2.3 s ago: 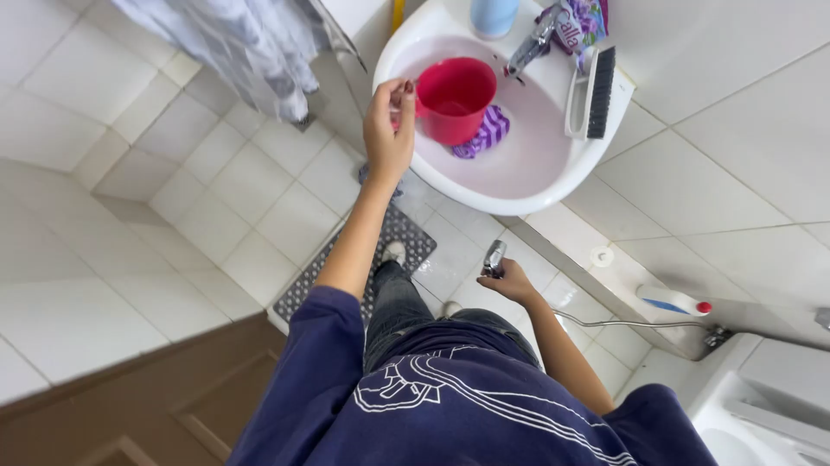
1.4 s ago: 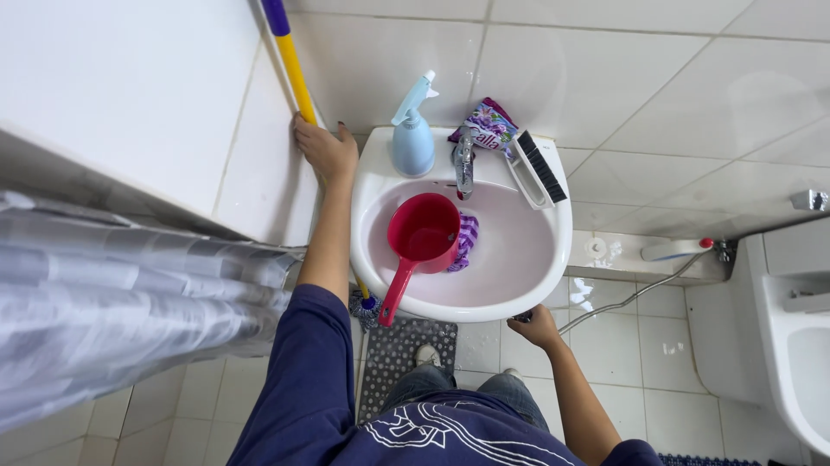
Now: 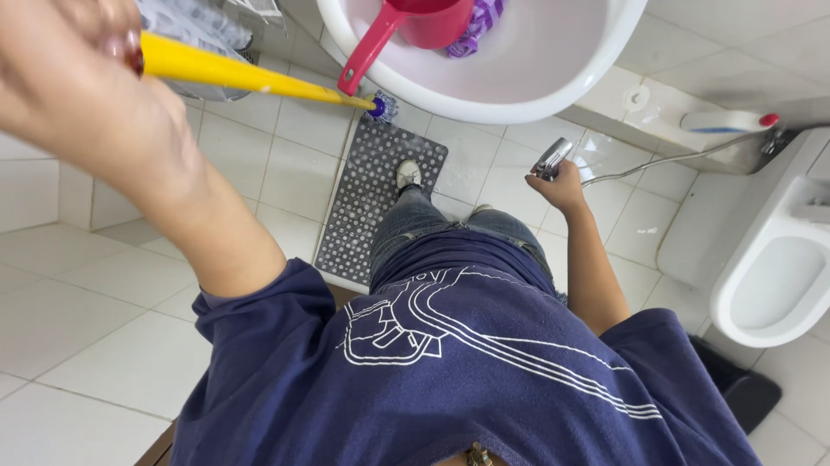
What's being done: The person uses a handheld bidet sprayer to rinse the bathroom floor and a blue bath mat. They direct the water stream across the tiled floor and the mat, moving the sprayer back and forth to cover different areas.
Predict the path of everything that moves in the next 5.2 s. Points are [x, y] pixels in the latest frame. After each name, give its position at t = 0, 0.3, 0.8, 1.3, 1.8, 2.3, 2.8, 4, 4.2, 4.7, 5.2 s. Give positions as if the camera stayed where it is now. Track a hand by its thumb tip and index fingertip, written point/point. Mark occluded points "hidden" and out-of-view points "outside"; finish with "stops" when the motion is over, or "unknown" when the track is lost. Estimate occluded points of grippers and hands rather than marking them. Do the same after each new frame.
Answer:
chrome handheld bidet sprayer: [552, 158] [563, 171] [596, 202] [617, 221] [618, 198] [612, 189] [556, 201] [474, 254] [470, 256] [473, 277] [536, 320]
string mop with yellow handle: [266, 82] [306, 136] [438, 142] [594, 60] outside [595, 22] [543, 129] stops
left hand: outside/[69, 49] [79, 149]/[117, 205] [464, 114]/[459, 149] outside outside outside [578, 138]/[574, 140] [474, 182]/[485, 188] [464, 192]/[477, 196] [452, 221]/[478, 219] [500, 266]/[526, 260]
right hand: [529, 177]/[537, 174] [539, 189]/[546, 185] [570, 215]/[576, 212] [588, 222]/[593, 220] [593, 207]/[599, 208] [587, 202]/[599, 196] [548, 226]/[559, 217] [468, 290]/[480, 271] [465, 292]/[479, 272] [477, 312]/[485, 282] [541, 357]/[544, 332]

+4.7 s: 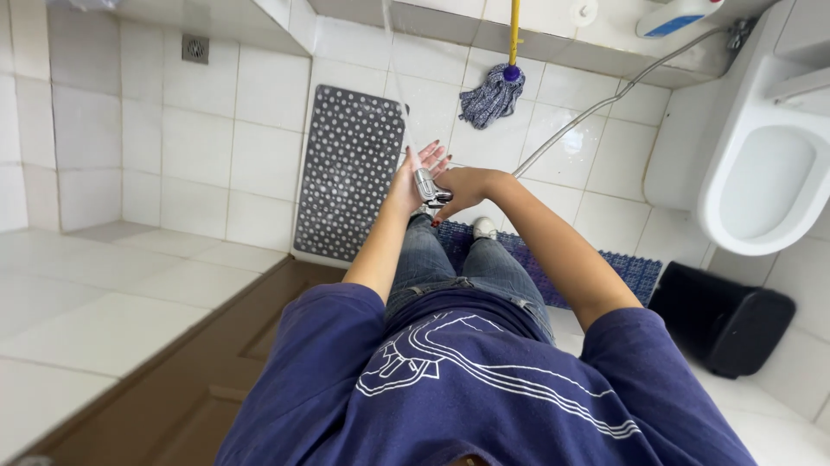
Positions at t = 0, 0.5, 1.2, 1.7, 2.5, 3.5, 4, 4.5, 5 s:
chrome handheld bidet sprayer: [431, 189] [507, 231] [502, 247] [458, 258] [453, 267] [457, 253] [468, 258] [489, 248] [503, 236]
left hand: [408, 144]/[436, 141] [465, 185]/[493, 178] [504, 225]/[516, 225] [457, 238]/[470, 232] [446, 252]/[459, 241] [456, 235]/[466, 226] [464, 242]/[474, 233] [490, 232]/[495, 218] [507, 220]/[510, 206]
right hand: [439, 223]/[447, 197] [517, 268]/[519, 245] [508, 275]/[505, 249] [469, 289]/[472, 266] [464, 296]/[464, 266] [467, 280]/[462, 251] [481, 283]/[478, 261] [505, 271]/[502, 250] [516, 262]/[510, 238]

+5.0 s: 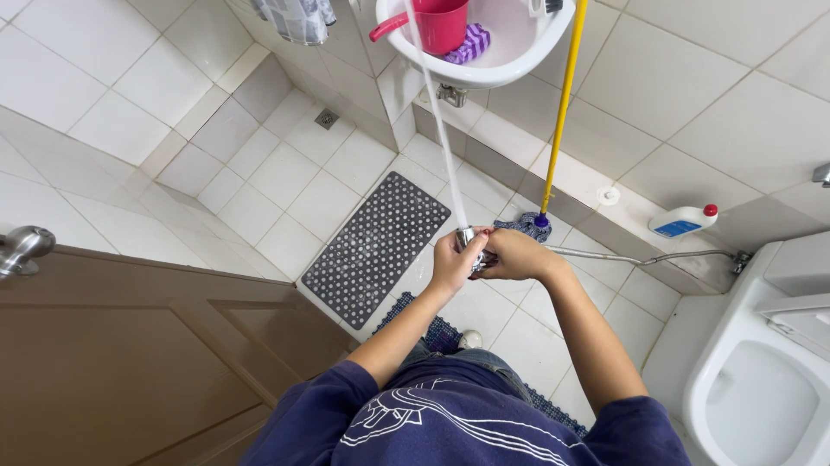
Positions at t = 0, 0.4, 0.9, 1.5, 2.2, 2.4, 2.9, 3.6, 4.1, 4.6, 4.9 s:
chrome handheld bidet sprayer: [475, 251] [480, 239] [479, 268] [508, 316] [468, 327] [469, 327] [552, 360] [585, 371] [561, 371] [578, 434] [558, 433]
left hand: [482, 236]/[489, 231] [489, 226]/[496, 222] [489, 259]/[496, 255] [522, 306]/[522, 315] [475, 311]/[479, 322] [476, 314]/[480, 323] [527, 347]/[524, 361] [521, 347]/[519, 363] [497, 322]/[500, 338] [450, 295]/[457, 309] [415, 291]/[427, 303]
right hand: [477, 277]/[480, 256] [477, 268]/[479, 244] [478, 296]/[479, 278] [492, 343]/[511, 337] [469, 355]/[478, 340] [472, 356]/[480, 342] [534, 386]/[548, 380] [562, 386]/[567, 388] [545, 394]/[548, 395] [570, 462]/[586, 463] [550, 463]/[575, 462]

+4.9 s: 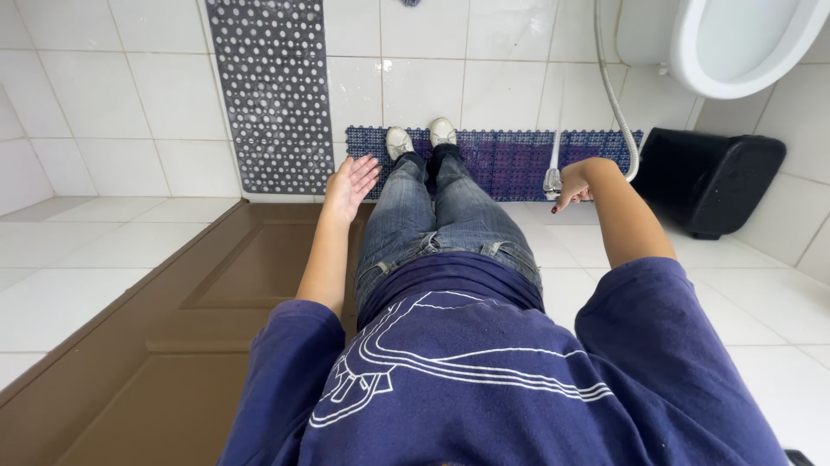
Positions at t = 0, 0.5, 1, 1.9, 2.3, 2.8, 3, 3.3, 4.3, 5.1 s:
chrome handheld bidet sprayer: [554, 185] [458, 129] [707, 109] [755, 100] outside outside outside outside outside [763, 157]
left hand: [350, 155]/[371, 155] [335, 142]/[355, 138] [432, 148]/[440, 139] [548, 171]/[557, 163] [575, 173]/[579, 158] [678, 169]/[679, 155] [691, 171]/[693, 157] [689, 180]/[691, 165] [665, 183]/[666, 168] [646, 196]/[649, 178]
right hand: [557, 213]/[578, 199] [461, 161]/[466, 159] [683, 127]/[686, 123] [762, 108]/[740, 127] outside outside outside outside outside [795, 168]/[770, 173]

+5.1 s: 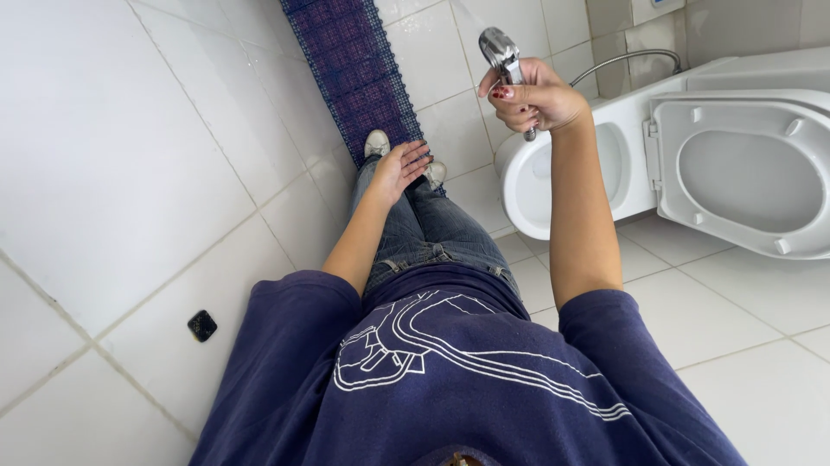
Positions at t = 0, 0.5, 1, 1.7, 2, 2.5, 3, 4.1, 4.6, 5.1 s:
chrome handheld bidet sprayer: [502, 56] [520, 16] outside outside outside outside outside outside outside outside
left hand: [404, 144]/[421, 142] [411, 123]/[429, 122] [400, 38]/[438, 39] outside outside outside outside outside outside outside
right hand: [503, 96]/[487, 96] [516, 78]/[497, 73] [452, 51]/[442, 52] outside outside outside outside outside outside outside

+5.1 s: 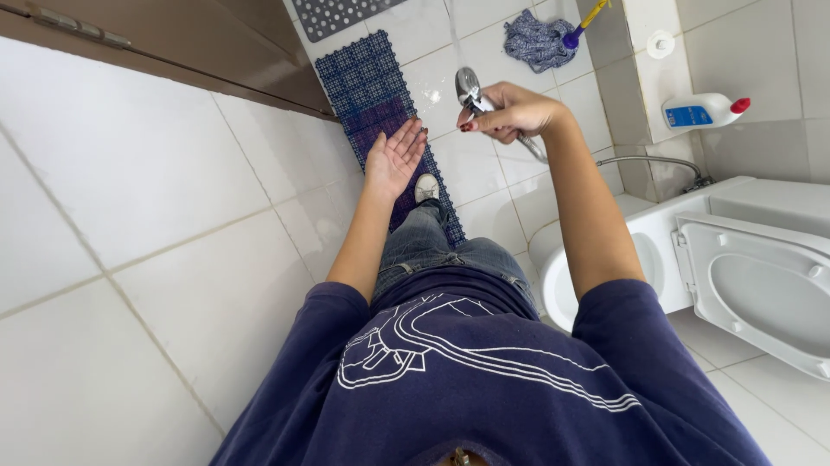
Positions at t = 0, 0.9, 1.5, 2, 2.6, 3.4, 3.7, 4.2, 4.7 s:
chrome handheld bidet sprayer: [472, 95] [411, 60] [437, 27] [516, 115] [527, 115] [558, 131] [583, 147] [512, 164] [486, 157]
left hand: [381, 133]/[413, 122] [370, 128]/[401, 117] [368, 122]/[400, 112] [418, 122]/[451, 122] [494, 125]/[518, 138] [491, 95]/[527, 112] [496, 98]/[533, 118] [513, 128]/[529, 155] [484, 116]/[486, 139]
right hand: [473, 124]/[464, 123] [414, 111]/[409, 108] [433, 74]/[427, 69] [498, 148]/[499, 143] [515, 146]/[512, 144] [534, 182]/[530, 162] [554, 189]/[553, 170] [495, 197]/[496, 186] [471, 173]/[476, 173]

